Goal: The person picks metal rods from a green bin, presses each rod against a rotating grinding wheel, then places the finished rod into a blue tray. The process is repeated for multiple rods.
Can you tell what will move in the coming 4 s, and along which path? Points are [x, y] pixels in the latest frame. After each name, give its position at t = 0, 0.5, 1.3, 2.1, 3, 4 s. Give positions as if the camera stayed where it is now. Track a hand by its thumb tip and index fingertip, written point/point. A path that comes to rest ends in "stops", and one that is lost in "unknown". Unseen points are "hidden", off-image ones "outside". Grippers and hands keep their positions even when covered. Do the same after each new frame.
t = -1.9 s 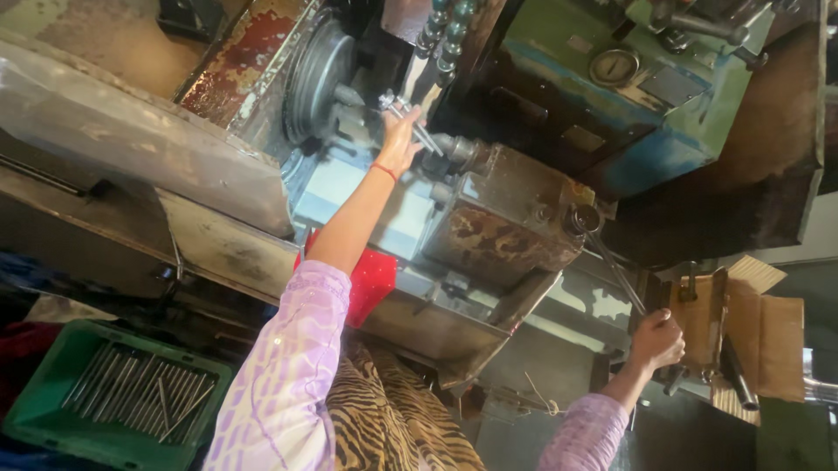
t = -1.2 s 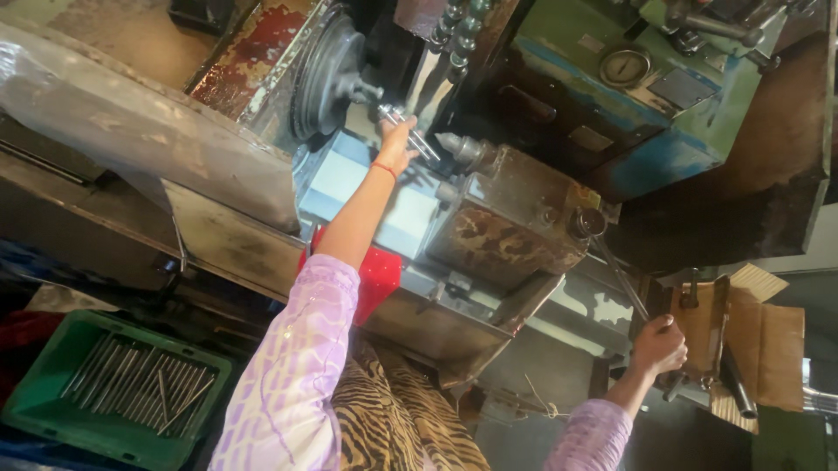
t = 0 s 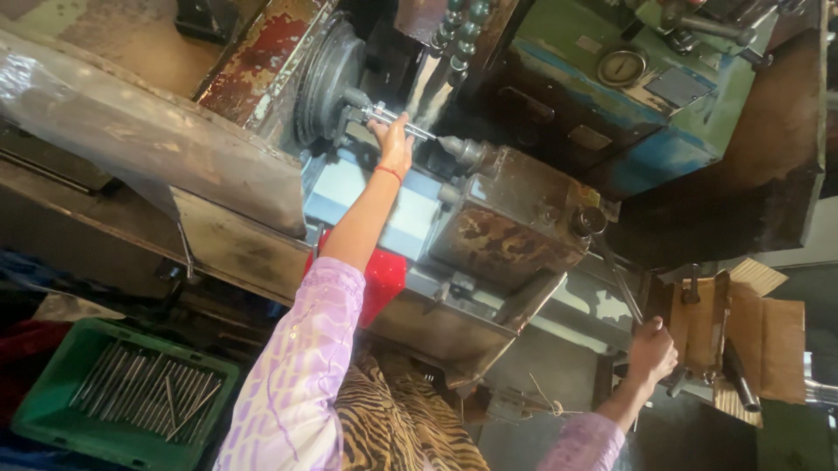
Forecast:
steel rod 1: [399, 131] [419, 124] [214, 357] [148, 433] hidden hidden
steel rod 2: [403, 124] [400, 134] [393, 154] hidden hidden hidden
ring-shaped metal drive clamp 1: [372, 116] [389, 82] [216, 350] [143, 433] [310, 360] [373, 315]
long steel tailstock lever: [621, 281] [640, 298] stops
left hand: [408, 102]/[375, 93] [411, 84]/[407, 90] [243, 341]/[226, 349] [167, 400]/[161, 420] [203, 411]/[196, 397] outside
right hand: [662, 306]/[653, 320] [597, 402]/[582, 399] [369, 364]/[362, 368] [175, 406]/[168, 405] [327, 377]/[334, 366] [402, 314]/[398, 307]

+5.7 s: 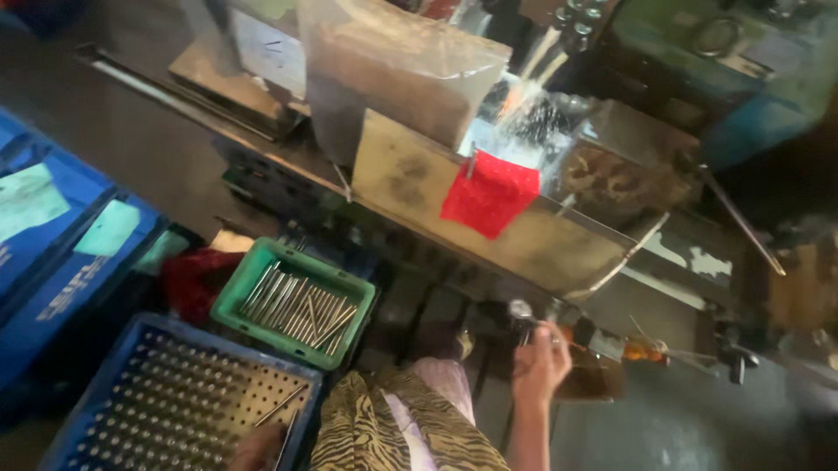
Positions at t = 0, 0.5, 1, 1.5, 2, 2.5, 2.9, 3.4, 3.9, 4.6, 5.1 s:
steel rod 3: hidden hidden [304, 329] [419, 314] [430, 327] [391, 343] [403, 336] [405, 351] [423, 353] [539, 145] [510, 121]
ring-shaped metal drive clamp 1: [521, 311] [510, 320] [500, 329] [449, 299] [442, 317] [421, 302] [412, 319] [432, 320] [443, 314] [547, 108] [523, 104]
long steel tailstock lever: [742, 220] [742, 220] [742, 220] [742, 220] [742, 220] [742, 220] [742, 220] [742, 220] [742, 220] [742, 220] [716, 230]
right hand: [542, 330]/[542, 324] outside [518, 353]/[511, 350] [474, 323]/[470, 315] [482, 319]/[466, 319] [443, 322]/[453, 321] [439, 337]/[447, 332] [448, 363]/[448, 364] [474, 347]/[474, 349] [729, 210]/[729, 216] [766, 234]/[750, 253]

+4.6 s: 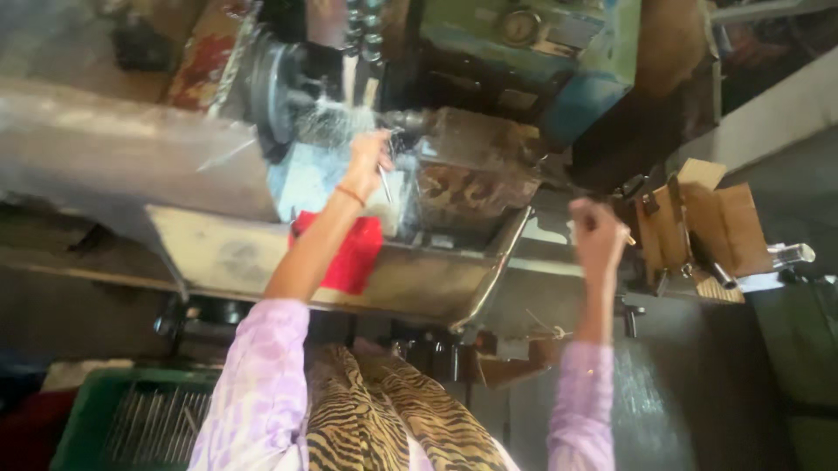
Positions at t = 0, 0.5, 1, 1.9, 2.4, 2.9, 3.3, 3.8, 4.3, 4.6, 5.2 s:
steel rod 2: hidden [342, 115] [340, 133] [346, 132] [339, 128] [352, 130] [359, 131] [343, 126] [341, 123] [335, 120] [319, 129]
steel rod 3: [382, 177] [354, 150] [355, 153] [354, 129] [353, 126] [359, 127] [363, 127] [349, 118] [349, 112] [353, 112] [343, 113]
ring-shaped metal drive clamp 1: [377, 136] [357, 132] [339, 129] [327, 112] [328, 112] [334, 114] [337, 117] [324, 109] [322, 106] [323, 107] [315, 107]
ring-shaped metal drive clamp 2: hidden [314, 107] [317, 122] [310, 115] [310, 116] [320, 117] [328, 119] [310, 119] [307, 119] [306, 116] [293, 100]
long steel tailstock lever: [592, 204] [578, 212] [575, 217] [574, 213] [578, 212] [584, 213] [587, 199] [587, 199] [586, 210] stops
left hand: [391, 121]/[387, 129] [344, 103]/[344, 107] [344, 111]/[339, 109] [344, 106]/[327, 99] [345, 106]/[327, 99] [355, 104]/[344, 99] [359, 104]/[342, 101] [339, 98]/[320, 97] [336, 95]/[320, 92] [342, 92]/[328, 87] [305, 102]/[306, 123]
right hand: [574, 205]/[577, 209] [617, 208]/[611, 227] [614, 219]/[607, 236] [615, 214]/[607, 240] [620, 211]/[611, 237] [622, 212]/[615, 233] [634, 201]/[631, 226] [638, 202]/[632, 229] [619, 219]/[615, 234] [615, 225]/[616, 232] [516, 344]/[510, 353]

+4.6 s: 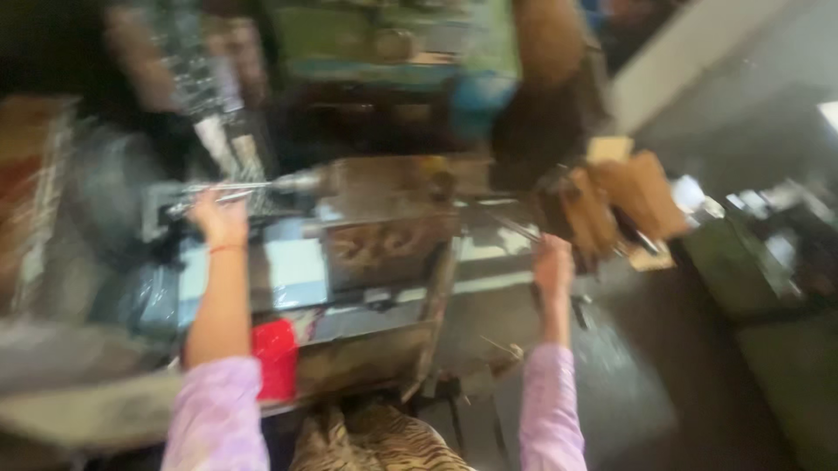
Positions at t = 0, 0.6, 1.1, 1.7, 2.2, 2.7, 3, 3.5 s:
steel rod 2: [216, 200] [188, 232] [202, 419] outside outside outside outside outside
ring-shaped metal drive clamp 2: [177, 209] [139, 213] [195, 397] outside outside outside outside outside
cream hinged splash guard: [249, 386] [249, 386] [220, 376] [226, 378] [240, 403] stops
left hand: [215, 168]/[196, 166] [158, 209]/[170, 230] [223, 387]/[217, 397] outside outside outside outside outside
right hand: [543, 231]/[545, 236] [480, 369]/[476, 379] [414, 320]/[417, 313] [307, 300]/[326, 305] outside outside outside outside

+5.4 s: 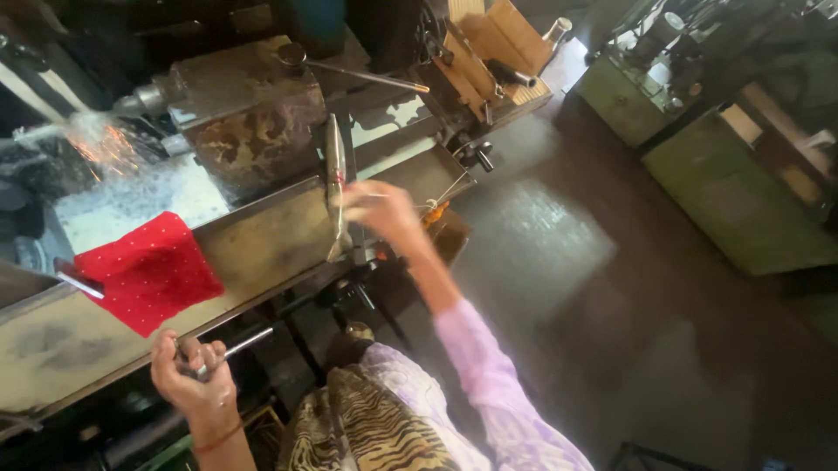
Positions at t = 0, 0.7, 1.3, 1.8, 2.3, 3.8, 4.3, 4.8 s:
steel rod 2: [236, 349] [179, 399] [303, 361] [363, 351] [410, 369] hidden hidden hidden
ring-shaped metal drive clamp 2: [194, 368] [135, 443] [306, 354] [365, 348] [393, 355] [378, 379] [379, 394] [405, 365]
left hand: [163, 341]/[173, 338] [85, 440]/[116, 408] [327, 353]/[311, 362] [388, 337]/[372, 356] [409, 338]/[409, 357] outside outside [308, 404]/[296, 387]
right hand: [354, 211]/[352, 192] [243, 206]/[256, 194] [391, 346]/[385, 344] [734, 290]/[710, 303] [445, 345]/[436, 359] [405, 381]/[403, 374] [399, 401]/[400, 391] [426, 370]/[425, 359]

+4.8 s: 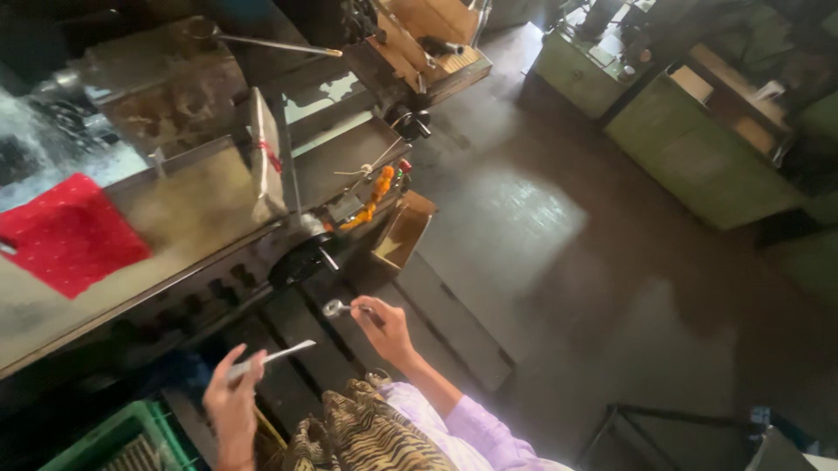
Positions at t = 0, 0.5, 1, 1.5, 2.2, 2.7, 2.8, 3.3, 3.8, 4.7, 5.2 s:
steel rod 3: hidden hidden hidden [2, 111] [2, 111] [2, 111] [2, 111] [2, 111] [13, 133] outside outside
steel rod 4: [272, 357] [376, 309] [380, 307] [322, 294] [252, 270] [169, 177] [132, 161] [39, 133] [7, 122] outside outside
ring-shaped metal drive clamp 2: [335, 309] [375, 266] [383, 299] [323, 251] [232, 264] [151, 159] [108, 113] outside outside outside hidden
long steel tailstock lever: [280, 44] [280, 44] [280, 44] [280, 44] [280, 44] [280, 44] [280, 44] [300, 53] [304, 52] [315, 60] [314, 66]
left hand: [251, 361]/[240, 347] [377, 279]/[373, 261] [390, 302]/[384, 279] [338, 249]/[337, 250] [252, 255]/[244, 257] [169, 150]/[164, 147] [119, 110]/[120, 107] outside outside outside outside
right hand: [356, 311]/[356, 302] [402, 277]/[401, 268] [403, 274]/[402, 291] [366, 258]/[367, 255] [270, 264]/[274, 257] [223, 174]/[218, 163] [242, 103]/[240, 93] [317, 31]/[343, 55] [326, 25]/[341, 45] [330, 52]/[339, 53] [355, 200]/[353, 206]

